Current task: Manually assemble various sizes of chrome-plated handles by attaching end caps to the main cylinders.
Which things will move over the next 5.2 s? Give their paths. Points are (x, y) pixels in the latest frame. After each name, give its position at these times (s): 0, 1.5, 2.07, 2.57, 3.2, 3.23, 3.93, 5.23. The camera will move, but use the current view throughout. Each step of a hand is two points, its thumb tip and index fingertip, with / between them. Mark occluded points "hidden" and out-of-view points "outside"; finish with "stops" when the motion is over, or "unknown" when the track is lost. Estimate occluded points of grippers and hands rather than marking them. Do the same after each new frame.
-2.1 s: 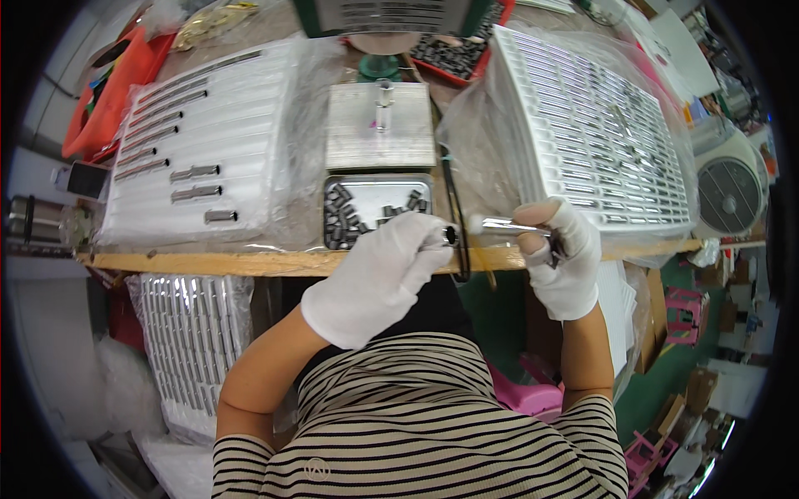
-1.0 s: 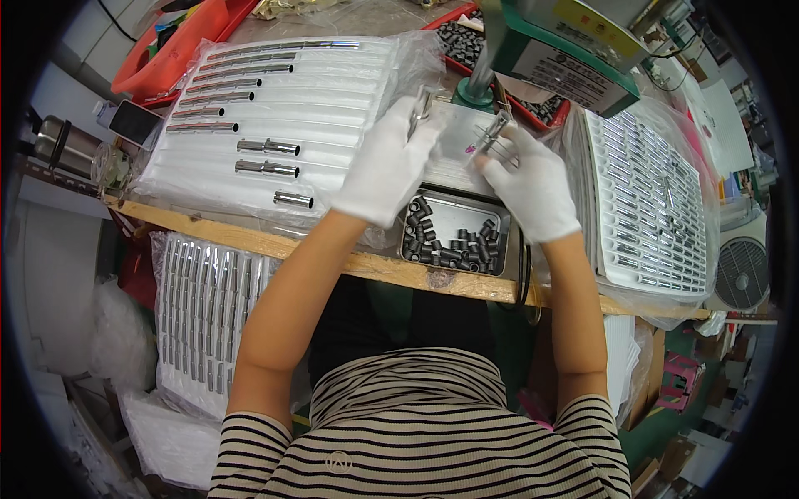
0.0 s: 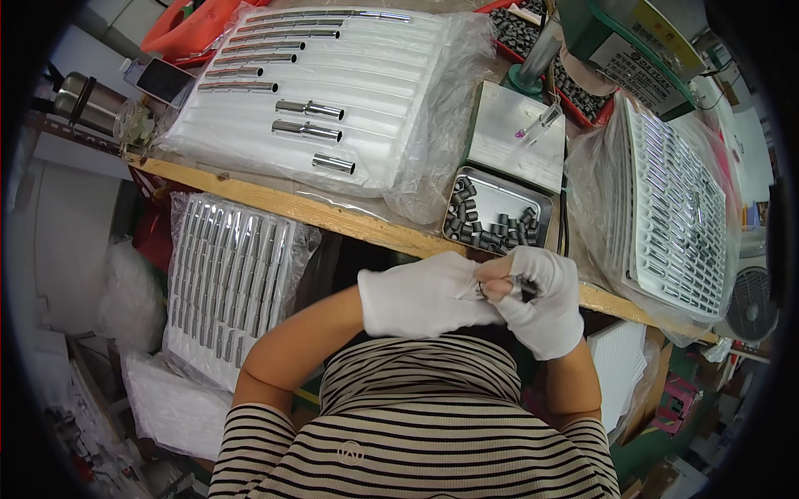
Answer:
metal tweezers: (522, 288) hidden (701, 202) (603, 245) (570, 156) (578, 171) (538, 220) hidden
assembled chrome handle: hidden (478, 274) (542, 220) (507, 169) (459, 111) (460, 139) hidden (472, 247)
chrome sleeve: (536, 128) (536, 128) (536, 128) (536, 128) (493, 158) (493, 158) hidden hidden
chrome sleeve: (333, 163) (505, 281) (561, 228) (541, 245) (537, 132) stops
chrome sleeve: (323, 132) (323, 132) (323, 132) (323, 132) (323, 132) (323, 132) (324, 134) (492, 241)
slim chrome cylinder: hidden hidden hidden (589, 243) (552, 116) stops
left hand: (488, 323)/(508, 311) (487, 295)/(497, 284) (559, 246)/(564, 229) (530, 255)/(547, 238) (502, 135)/(494, 134) (507, 168)/(501, 169) (313, 154)/(341, 131) (488, 270)/(492, 251)
right hand: (472, 297)/(476, 283) (549, 300)/(544, 288) (699, 207)/(703, 206) (573, 251)/(575, 232) (561, 162)/(567, 144) (558, 175)/(558, 158) (545, 231)/(551, 217) (611, 280)/(615, 257)

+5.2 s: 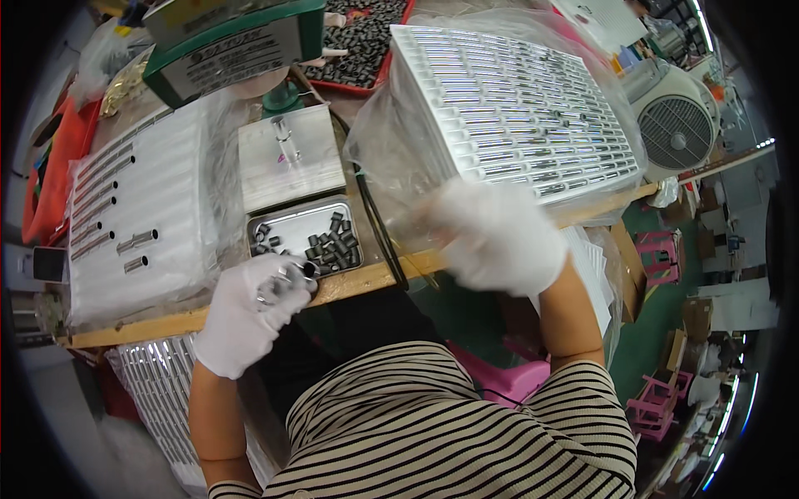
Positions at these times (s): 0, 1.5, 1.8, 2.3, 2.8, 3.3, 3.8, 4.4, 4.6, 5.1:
metal tweezers: hidden (312, 101) (343, 191) (365, 258) (373, 242) (384, 241) (266, 360) (217, 431) (220, 427) (230, 427)
chrome sleeve: (288, 146) (274, 128) (262, 227) hidden hidden hidden hidden hidden hidden hidden
chrome sleeve: (301, 271) hidden (296, 133) stops
left hand: (309, 299)/(310, 278) (293, 140)/(287, 133) (291, 253)/(300, 244) (326, 300)/(312, 282) (360, 315)/(359, 316) (372, 353)/(370, 357) (292, 399)/(300, 397) (249, 455)/(256, 455) (244, 455)/(246, 456) (188, 474)/(177, 467)
right hand: (456, 230)/(442, 207) (308, 136)/(314, 113) (324, 213)/(318, 193) (329, 279)/(324, 257) (337, 274)/(347, 228) (286, 240)/(303, 191) (255, 390)/(276, 364) (231, 448)/(232, 445) (229, 442)/(231, 438) (234, 429)/(227, 426)

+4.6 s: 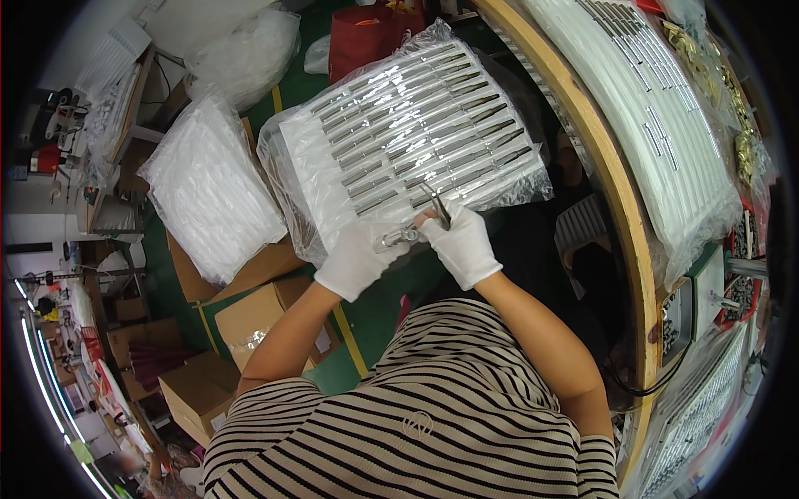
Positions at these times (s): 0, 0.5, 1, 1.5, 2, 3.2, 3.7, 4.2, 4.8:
metal tweezers: (438, 206) (411, 204) hidden hidden hidden (677, 365) (674, 353) (688, 350) (683, 366)
chrome sleeve: (672, 156) (672, 156) (672, 156) (672, 156) (672, 156) (672, 156) (672, 156) (686, 232) (683, 335)
left hand: (403, 240)/(396, 240) (287, 132)/(291, 115) (305, 143)/(309, 113) (315, 121)/(311, 105) (375, 177)/(349, 152) (499, 152)/(496, 119) (511, 123)/(512, 103) (651, 134)/(659, 134) (679, 337)/(688, 332)
right hand: (420, 220)/(422, 220) (412, 211)/(409, 199) (416, 222)/(409, 204) (524, 160)/(527, 141) (517, 164)/(518, 136) (673, 378)/(679, 372) (675, 365)/(680, 358) (686, 359)/(687, 360) (679, 376)/(686, 371)

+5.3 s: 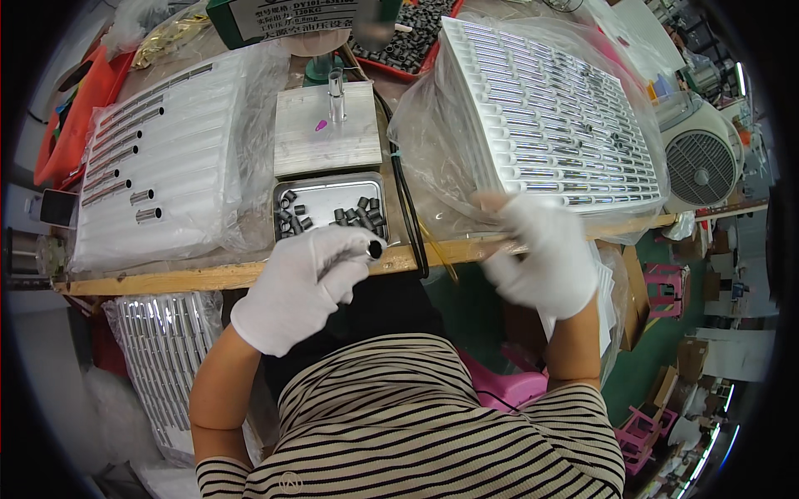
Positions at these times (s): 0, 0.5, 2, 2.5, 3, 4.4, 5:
metal tweezers: (454, 222) (517, 221) (364, 207) (380, 207) (370, 215) (546, 174) (422, 122)
chrome sleeve: (337, 102) (337, 102) (315, 262) (142, 223) (157, 228) (327, 241) hidden
chrome sleeve: (367, 249) (417, 224) (343, 105) stops
chrome sleeve: (149, 213) (149, 213) (149, 213) (148, 217) (147, 221) (367, 218) (343, 153)
slim chrome cylinder: hidden (485, 215) (346, 83) stops
dark gray end cap: (376, 249) (430, 223) hidden hidden hidden hidden hidden
left hand: (367, 271)/(371, 263) (405, 245)/(410, 227) (343, 280)/(345, 285) (159, 220)/(159, 219) (159, 228)/(155, 211) (366, 243)/(370, 227) (346, 159)/(352, 137)
right hand: (492, 240)/(484, 209) (511, 229)/(504, 207) (320, 246)/(345, 238) (345, 226)/(356, 198) (381, 222)/(380, 206) (534, 180)/(528, 170) (381, 158)/(383, 143)

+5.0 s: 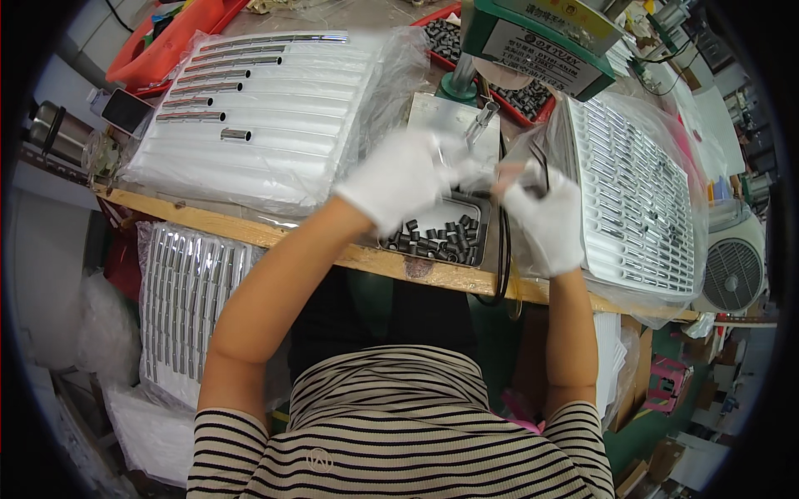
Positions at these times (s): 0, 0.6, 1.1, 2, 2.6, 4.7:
metal tweezers: (539, 171) (515, 166) (516, 247) (486, 242) (467, 238) (521, 217)
chrome sleeve: (477, 127) (399, 160) hidden hidden hidden hidden
chrome sleeve: (459, 171) (465, 133) (465, 133) (465, 133) (465, 133) hidden
chrome sleeve: (236, 133) (236, 133) (236, 133) (349, 173) (421, 233) (466, 134)
slim chrome cylinder: (489, 173) (477, 117) (477, 117) (477, 117) (477, 117) hidden
left hand: (465, 179)/(472, 160) (432, 197)/(441, 203) (381, 229)/(388, 213) (333, 198)/(340, 174) (392, 245)/(413, 227) (443, 279)/(447, 282)
right hand: (497, 189)/(500, 176) (474, 174)/(488, 163) (498, 238)/(506, 223) (500, 246)/(494, 236) (490, 253)/(481, 239) (469, 239)/(460, 231)

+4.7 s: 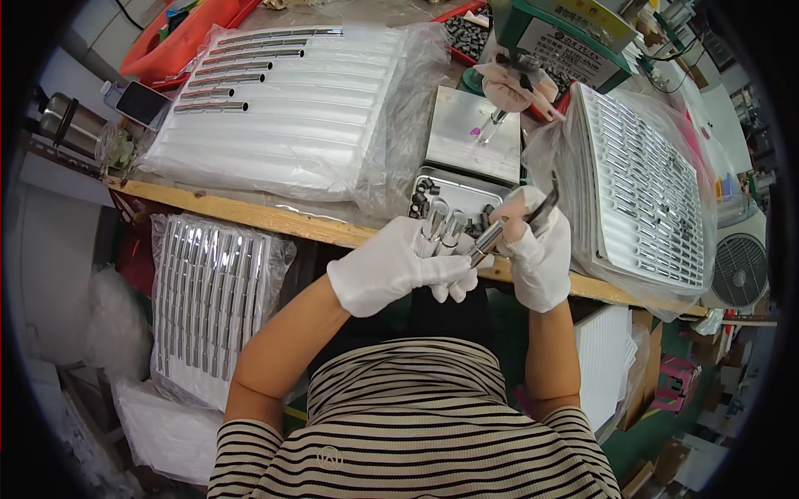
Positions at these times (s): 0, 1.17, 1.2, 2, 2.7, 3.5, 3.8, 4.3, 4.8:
metal tweezers: (546, 203) (662, 208) (665, 205) (677, 237) (520, 235) (486, 235) (478, 227) (489, 227) (578, 236)
chrome sleeve: (231, 106) (231, 106) (231, 106) (231, 106) (231, 106) (269, 111) (385, 175) (443, 223) (492, 231)
left hand: (473, 264)/(474, 268) (281, 346)/(278, 333) (240, 342)/(235, 326) (190, 373)/(178, 360) (173, 358)/(162, 347) (262, 118)/(267, 111) (373, 193)/(383, 171) (428, 234)/(443, 218) (466, 247)/(479, 229)
right hand: (499, 224)/(487, 217) (632, 181)/(627, 157) (645, 181)/(640, 156) (666, 201)/(649, 196) (531, 246)/(534, 232) (504, 236)/(496, 229) (494, 234)/(490, 226) (508, 237)/(503, 227) (670, 255)/(675, 241)

